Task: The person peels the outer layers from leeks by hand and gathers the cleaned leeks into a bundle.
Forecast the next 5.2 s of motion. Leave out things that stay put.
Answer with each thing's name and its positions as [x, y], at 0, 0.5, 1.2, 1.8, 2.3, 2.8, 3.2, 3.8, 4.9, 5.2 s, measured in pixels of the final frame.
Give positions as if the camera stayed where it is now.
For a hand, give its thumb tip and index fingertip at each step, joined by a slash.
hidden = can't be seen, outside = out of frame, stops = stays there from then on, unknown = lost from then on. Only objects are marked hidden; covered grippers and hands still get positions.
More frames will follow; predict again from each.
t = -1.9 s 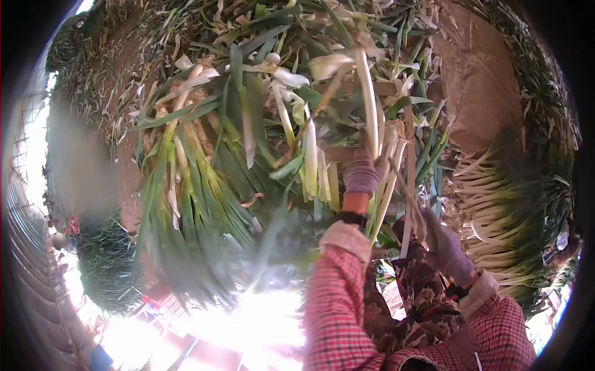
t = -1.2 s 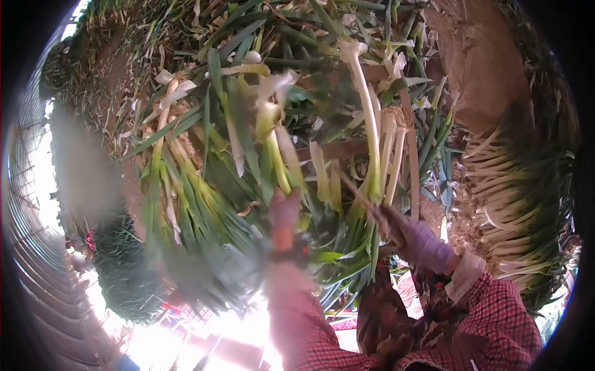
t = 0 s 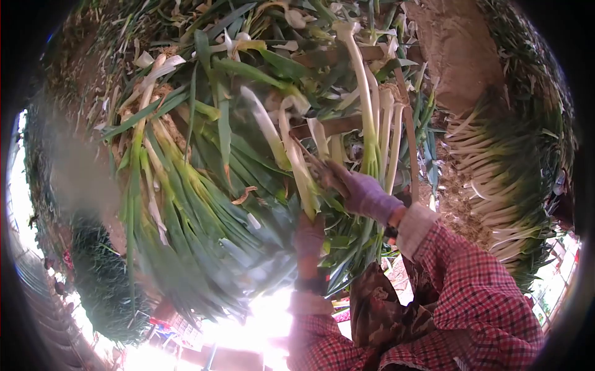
long narrow knife: [314, 162] [340, 199] [325, 159] [322, 143] [440, 169] [439, 195] [430, 172] [333, 198] [323, 236] [337, 253]
leek with curved white stalk: [370, 144] [370, 144] [370, 144] [370, 144] [370, 144] [356, 152] [376, 180] hidden hidden hidden
slender leek: [310, 206] [310, 211] [327, 229] [339, 240] [359, 178] [345, 149] [367, 180] hidden hidden hidden
leek with brown-tipped stalk: hidden hidden hidden hidden hidden hidden hidden hidden [256, 206] [273, 226]
left hand: [321, 214]/[309, 213] [321, 212]/[308, 206] [340, 235]/[324, 220] [350, 246]/[337, 235] [366, 182]/[346, 158] [359, 163]/[337, 134] [377, 186]/[362, 167] [272, 195]/[239, 190] [276, 195]/[254, 187] [252, 201]/[260, 193]
right hand: [343, 196]/[332, 160] [360, 224]/[351, 190] [349, 189]/[341, 156] [345, 182]/[329, 154] [451, 204]/[450, 168] [455, 234]/[449, 194] [438, 208]/[432, 173] [378, 218]/[349, 186] [368, 270]/[342, 237] [382, 280]/[354, 252]

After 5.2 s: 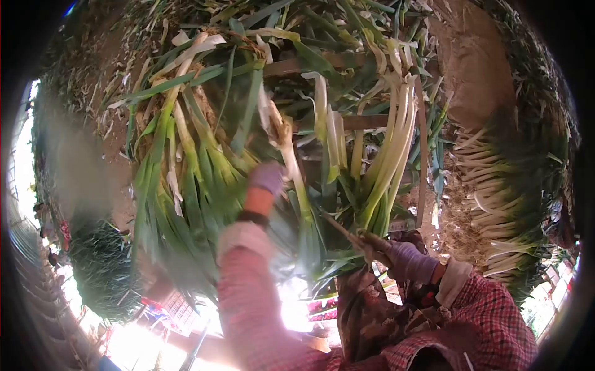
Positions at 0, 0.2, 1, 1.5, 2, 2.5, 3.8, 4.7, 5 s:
long narrow knife: [350, 237] [359, 247] [335, 208] [320, 210] [334, 197] [416, 167] [300, 265] [276, 218] [259, 158]
leek with brown-tipped stalk: [301, 195] [301, 195] [318, 224] [318, 229] [324, 238] [364, 183] [335, 166] stops
leek with long green leaves: hidden hidden hidden hidden hidden hidden [257, 211] [255, 234] [252, 233]
left hand: [274, 181]/[281, 174] [231, 75]/[227, 71] [331, 233]/[320, 223] [327, 241]/[322, 227] [333, 249]/[338, 242] [376, 196]/[364, 173] [256, 220]/[256, 216] [270, 245]/[258, 237] [261, 248]/[260, 239]
right hand: [389, 267]/[366, 236] [383, 261]/[362, 241] [364, 233]/[350, 202] [353, 231]/[338, 200] [367, 225]/[356, 191] [423, 202]/[429, 172] [340, 306]/[318, 258] [313, 251]/[292, 212] [283, 187]/[271, 151]

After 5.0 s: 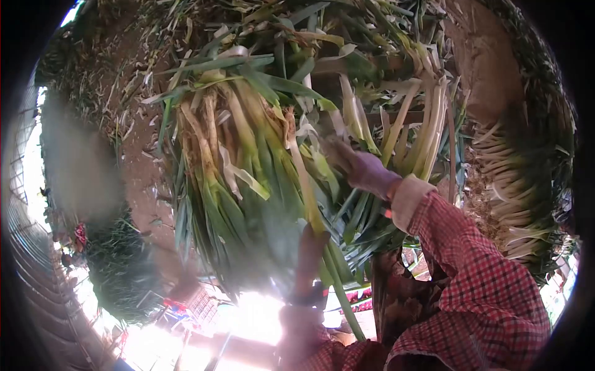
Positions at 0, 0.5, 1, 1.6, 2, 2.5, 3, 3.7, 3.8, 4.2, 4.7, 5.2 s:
long narrow knife: [325, 147] [367, 244] [318, 155] [381, 159] [450, 223] [303, 218] [340, 235] [328, 198] [331, 189] [349, 238] [337, 244] [321, 218]
leek with long green leaves: [315, 219] [321, 224] [326, 232] [367, 223] [391, 182] hidden hidden hidden hidden hidden hidden hidden
leek with broad green leaves: hidden hidden hidden [210, 174] [210, 174] [223, 189] [282, 205] [290, 204] [292, 201] [296, 214] [334, 257] [336, 262]
left hand: [325, 232]/[322, 225] [331, 236]/[312, 211] [336, 244]/[318, 216] [371, 239]/[355, 206] [391, 191]/[385, 173] [229, 188]/[212, 185] [289, 215]/[278, 205] [301, 211]/[281, 208] [304, 210]/[280, 210] [311, 221]/[287, 214] [350, 269]/[340, 260] [348, 273]/[341, 259]
right hand: [348, 173]/[337, 140] [397, 259]/[382, 225] [345, 188]/[331, 157] [404, 187]/[391, 156] [417, 233]/[403, 203] [350, 239]/[317, 217] [373, 240]/[348, 233] [368, 215]/[340, 193] [364, 220]/[336, 202] [395, 251]/[369, 232] [377, 261]/[351, 242] [357, 240]/[338, 216]

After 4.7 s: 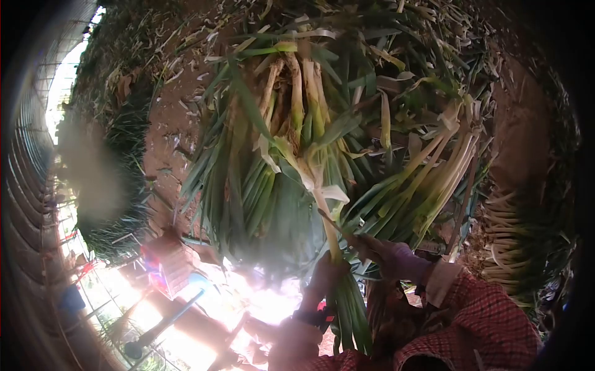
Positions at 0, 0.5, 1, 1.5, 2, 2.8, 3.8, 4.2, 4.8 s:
long narrow knife: [346, 235] [339, 206] [343, 223] [439, 214] [431, 229] [369, 177] [355, 231] [349, 194] [350, 214]
leek with broad green leaves: [335, 250] [335, 256] [331, 257] [414, 209] [435, 163] stops
thick leek with fanned leaves: [297, 116] [297, 116] [297, 116] [297, 116] [297, 128] [316, 160] [339, 259] [329, 266] [345, 290]
left hand: [348, 265]/[340, 256] [346, 267]/[341, 253] [341, 265]/[338, 252] [418, 226]/[415, 195] [298, 151]/[285, 147] [330, 179]/[316, 166] [350, 278]/[344, 262] [333, 283]/[337, 266] [350, 303]/[351, 289]
right hand: [376, 263]/[360, 236] [365, 237]/[355, 209] [368, 239]/[354, 212] [450, 247]/[447, 218] [443, 258]/[440, 225] [383, 213]/[378, 182] [380, 258]/[370, 230] [365, 221]/[355, 197] [372, 240]/[353, 217]

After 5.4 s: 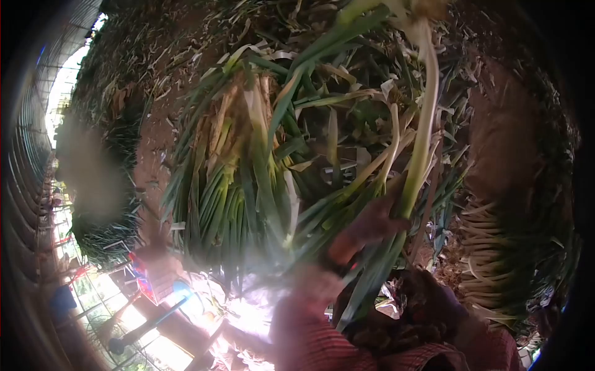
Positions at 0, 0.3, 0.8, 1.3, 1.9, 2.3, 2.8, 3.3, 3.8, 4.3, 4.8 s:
long narrow knife: [407, 269] [400, 264] [328, 246] [325, 207] [314, 219] [312, 240] [305, 187] [307, 239] [297, 230] [408, 243] [318, 221]
thick leek with fanned leaves: [409, 193] [382, 172] [382, 172] [382, 172] [382, 172] [382, 172] [382, 172] [382, 172] [382, 172] [382, 172] hidden
leek with loose pale sheath: [262, 148] [272, 162] [257, 199] [285, 191] [267, 204] [244, 184] [268, 176] [289, 243] [292, 256] [394, 166] [375, 194]
left hand: [402, 226]/[402, 185] [306, 184]/[288, 162] [267, 210]/[251, 190] [294, 206]/[276, 189] [270, 214]/[266, 209] [261, 152]/[261, 150] [271, 187]/[261, 175] [297, 257]/[292, 256] [297, 270]/[296, 265] [395, 182]/[383, 146] [285, 170]/[266, 159]
right hand: [422, 301]/[422, 271] [418, 301]/[418, 268] [345, 280]/[344, 247] [330, 251]/[329, 219] [327, 258]/[327, 222] [343, 239]/[328, 220] [329, 206]/[318, 176] [334, 251]/[318, 224] [323, 250]/[308, 222] [411, 275]/[415, 245] [349, 257]/[335, 223]

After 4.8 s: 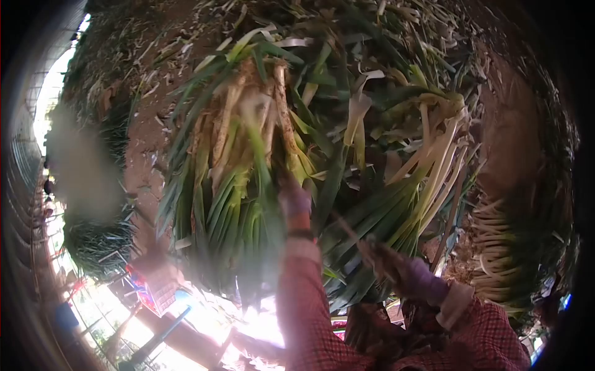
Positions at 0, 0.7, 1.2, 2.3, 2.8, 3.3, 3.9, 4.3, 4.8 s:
long narrow knife: [361, 243] [373, 256] [395, 250] [377, 292] [342, 199] [363, 289] [352, 240] [332, 232] [474, 264]
leek with soil-stained stalk: [294, 165] [128, 198] [352, 234] [346, 278] [336, 273] [338, 273] [334, 283] [336, 284] [465, 202]
left hand: [308, 178]/[285, 166] [153, 190]/[148, 169] [329, 235]/[333, 224] [345, 276]/[331, 269] [336, 279]/[326, 265] [344, 283]/[323, 250] [340, 297]/[334, 273] [341, 299]/[329, 275] [454, 214]/[438, 170]
right hand: [396, 281]/[382, 246] [402, 295]/[396, 257] [404, 301]/[404, 266] [388, 320]/[389, 287] [355, 242]/[354, 208] [374, 284]/[372, 258] [369, 266]/[364, 237] [366, 263]/[362, 232] [471, 304]/[485, 269]

